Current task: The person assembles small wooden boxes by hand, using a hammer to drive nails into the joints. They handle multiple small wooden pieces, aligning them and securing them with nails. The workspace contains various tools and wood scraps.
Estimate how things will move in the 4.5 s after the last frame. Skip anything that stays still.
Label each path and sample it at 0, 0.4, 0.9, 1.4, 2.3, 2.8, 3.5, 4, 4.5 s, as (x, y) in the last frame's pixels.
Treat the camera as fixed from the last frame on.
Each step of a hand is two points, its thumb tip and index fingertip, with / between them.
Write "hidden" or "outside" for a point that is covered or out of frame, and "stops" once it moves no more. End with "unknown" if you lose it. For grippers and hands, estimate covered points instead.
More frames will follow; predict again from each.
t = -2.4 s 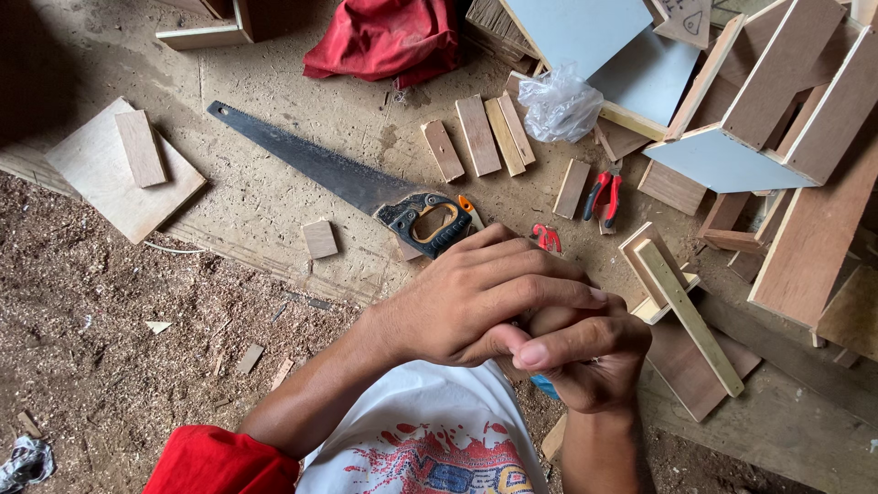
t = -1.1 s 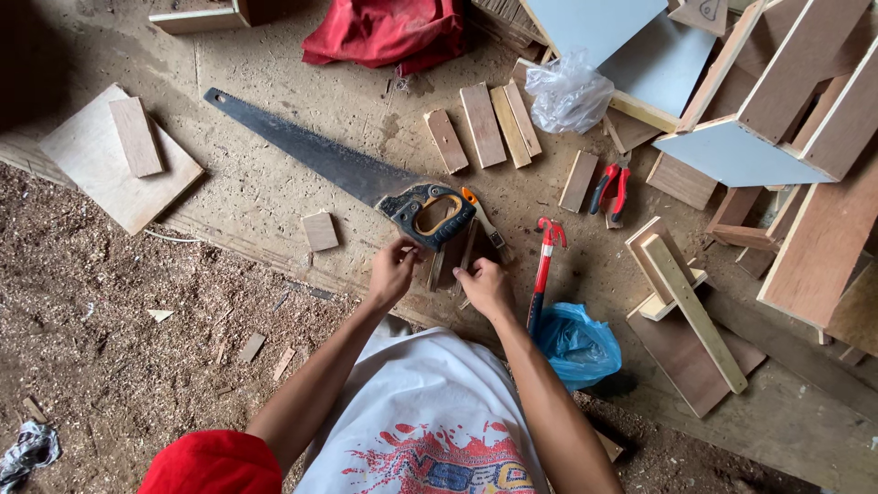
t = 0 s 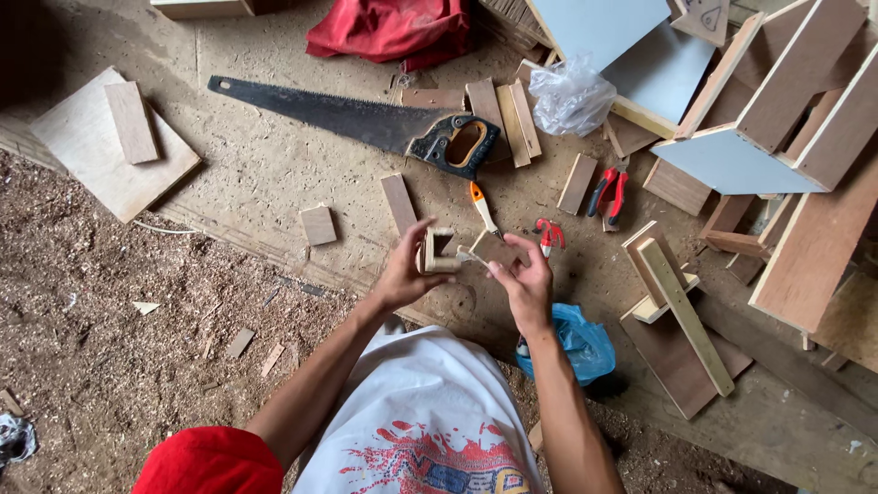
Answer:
small open wooden box frame: (439, 251) (439, 262) (436, 270) (436, 271) (441, 264) (440, 265) (444, 265) (435, 265) (439, 260)
small square plywood piece: (490, 250) (455, 265) (447, 273) (440, 273) (448, 264) (447, 271) (448, 273) (440, 269) (444, 261)
left hand: (452, 279)/(434, 219) (453, 291)/(442, 237) (452, 294)/(443, 241) (445, 289)/(442, 243) (431, 247)/(441, 242) (429, 245)/(446, 241) (437, 254)/(444, 250) (433, 246)/(439, 244) (430, 236)/(440, 241)
right hand: (493, 265)/(504, 240) (460, 264)/(467, 245) (452, 264)/(448, 252) (443, 257)/(447, 246) (446, 255)/(453, 247) (455, 254)/(449, 245) (466, 282)/(460, 257) (456, 279)/(454, 255) (447, 269)/(455, 245)

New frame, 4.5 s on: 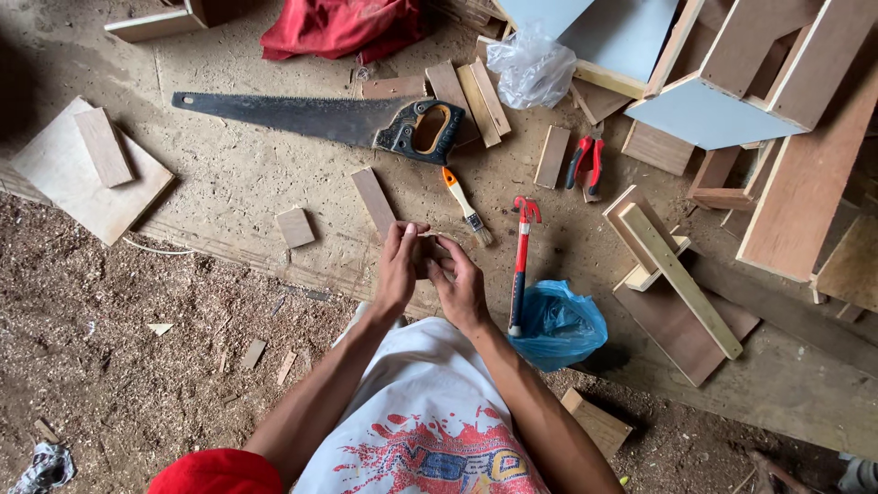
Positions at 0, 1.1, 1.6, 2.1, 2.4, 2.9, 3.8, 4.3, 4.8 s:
red claw hammer: (521, 261) (521, 261) (518, 247) (510, 236) stops
blue plastic bag: (558, 325) (558, 325) (558, 325) (558, 325) (558, 325) (540, 321) (536, 297) (532, 284) (541, 281)
small open wooden box frame: (423, 252) (431, 259) (431, 260) (445, 267) (414, 274) (368, 283) stops
small square plywood piece: (427, 252) (437, 261) (436, 262) hidden hidden hidden (496, 327) stops
left hand: (410, 230)/(423, 233) (428, 226)/(426, 244) (428, 227)/(425, 242) (457, 234)/(449, 255) (503, 299)/(491, 289) (502, 305)/(505, 282) (497, 267)/(502, 249) (496, 261)/(498, 241) (510, 253)/(511, 238)
right hand: (428, 260)/(436, 235) (473, 264)/(477, 255) (504, 252)/(509, 256) (481, 288)/(482, 275) (510, 305)/(518, 300) (490, 318)/(499, 300) (531, 299)/(546, 282) (541, 281)/(543, 278) (536, 284)/(539, 276)

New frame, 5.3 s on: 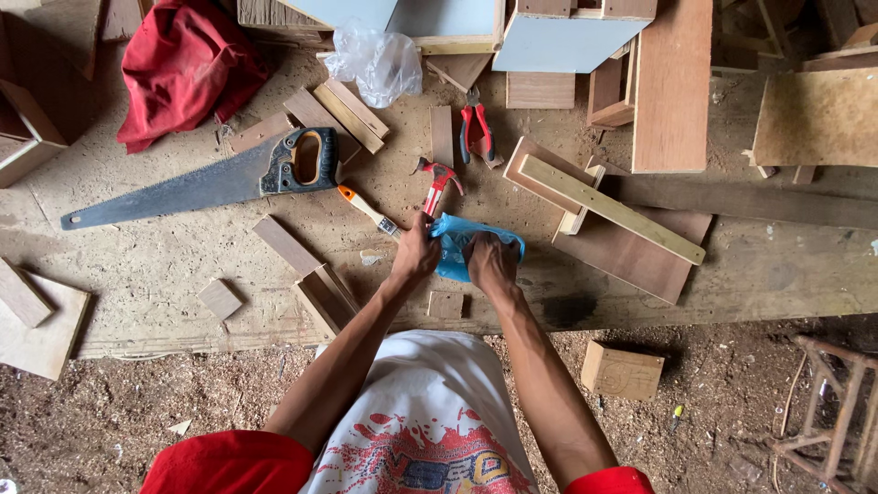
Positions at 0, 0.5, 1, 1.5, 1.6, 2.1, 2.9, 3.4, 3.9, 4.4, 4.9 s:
blue plastic bag: (464, 247) (468, 247) (502, 246) (493, 249) stops
small open wooden box frame: (325, 299) (325, 299) (325, 299) (325, 299) (325, 299) (339, 313) (403, 296) (395, 296) (394, 299) (380, 282) (395, 255)
small square plywood piece: (444, 303) (444, 303) (444, 303) (444, 303) (444, 303) (444, 303) (454, 295) (459, 290) (419, 282) (364, 277) (382, 235)
left hand: (434, 232)/(430, 219) (430, 247)/(426, 223) (486, 246)/(465, 216) (372, 279)/(374, 270) (327, 299)/(328, 292) (304, 322)/(307, 317) (368, 343)/(375, 332) (378, 349)/(376, 335) (374, 353)/(375, 339) (366, 309)/(370, 303) (372, 276)/(379, 269)
right hand: (478, 247)/(478, 245) (462, 248)/(468, 240) (512, 232)/(514, 225) (382, 280)/(391, 265) (352, 303)/(350, 288) (337, 327)/(342, 304) (424, 289)/(409, 273) (471, 299)/(452, 281) (422, 295)/(416, 270) (368, 299)/(366, 268) (382, 256)/(386, 228)

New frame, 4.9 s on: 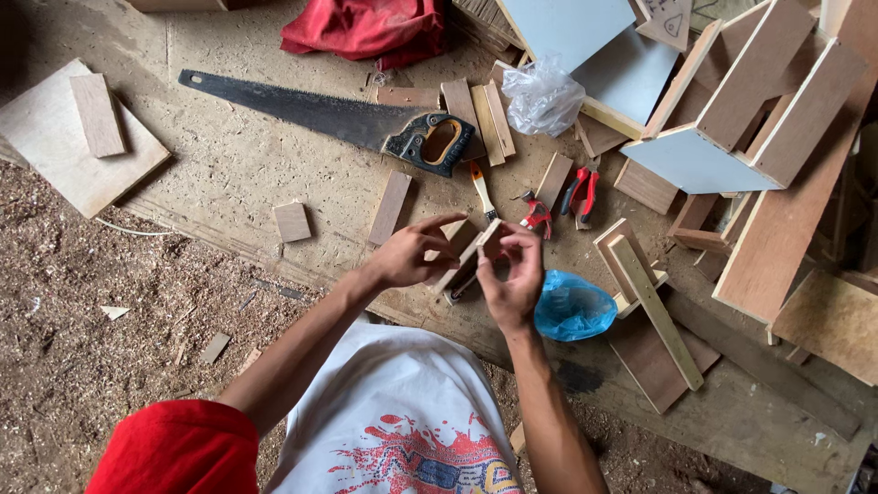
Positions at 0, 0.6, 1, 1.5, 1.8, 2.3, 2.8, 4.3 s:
small open wooden box frame: (456, 258) (462, 244) (452, 257) (457, 238) (462, 237) (463, 241) (463, 241) (458, 248)
small square plywood piece: (491, 240) (448, 280) (486, 258) (488, 228) (485, 231) (476, 244) stops
left hand: (445, 267)/(454, 264) (443, 263)/(440, 267) (452, 243)/(456, 240) (465, 206)/(460, 208) (462, 202)/(464, 211) (466, 199)/(466, 207) (469, 199)/(467, 208) (475, 232)/(472, 226)
right hand: (481, 258)/(501, 237) (452, 284)/(461, 266) (494, 261)/(501, 241) (500, 230)/(507, 216) (483, 240)/(499, 215) (479, 262)/(474, 229) (476, 257)/(486, 214) (481, 255)/(487, 220)

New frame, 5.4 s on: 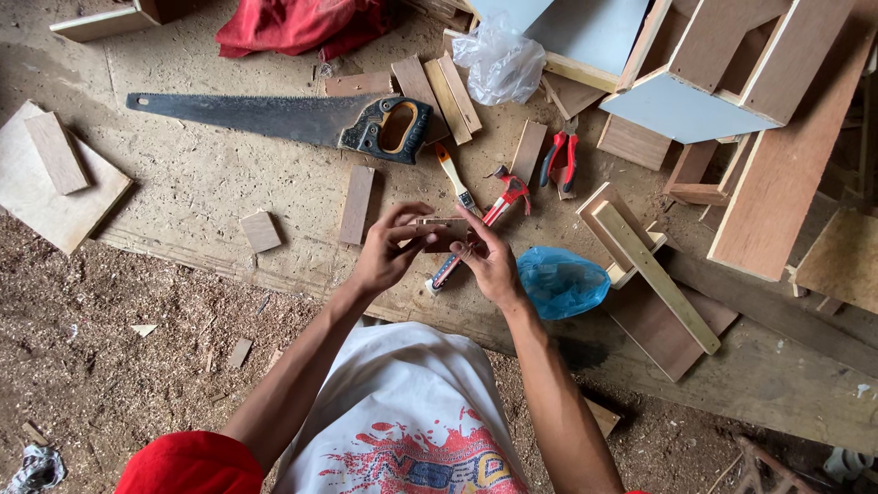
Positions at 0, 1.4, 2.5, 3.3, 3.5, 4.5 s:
red claw hammer: (490, 217) (490, 217) (481, 234) (498, 271) (499, 279) (495, 232)
left hand: (434, 240)/(443, 228) (434, 241)/(441, 219) (431, 242)/(441, 212) (434, 243)/(435, 204) (432, 243)/(435, 198) (434, 238)/(436, 229)
right hand: (456, 248)/(459, 208) (455, 251)/(460, 211) (456, 240)/(475, 252) (499, 295)/(508, 283) (501, 303)/(508, 288) (463, 251)/(484, 245)

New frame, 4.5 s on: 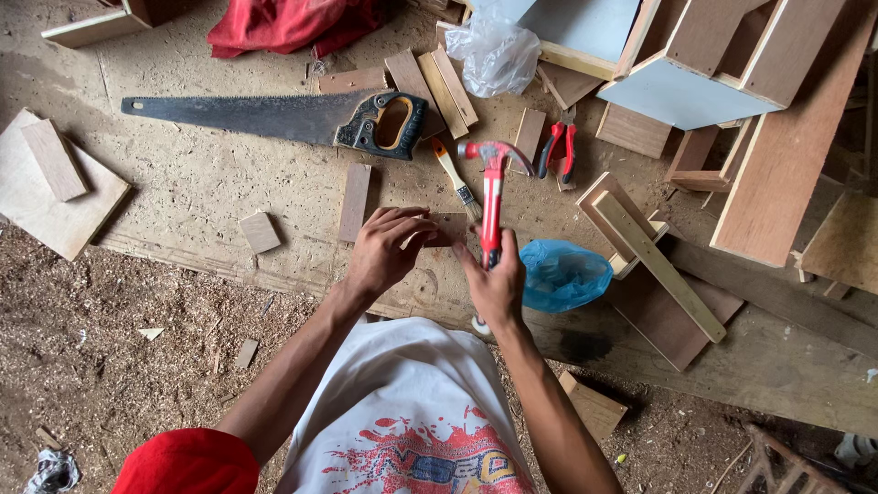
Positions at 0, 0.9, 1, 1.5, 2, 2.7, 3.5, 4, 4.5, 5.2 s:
right hand: (461, 247)/(483, 240) (455, 233)/(478, 227) (456, 232)/(477, 227) (454, 232)/(475, 226) (456, 234)/(474, 227) (455, 233)/(476, 224) (455, 230)/(474, 226) (454, 233)/(472, 225) (454, 232)/(474, 226) (470, 249)/(481, 234)

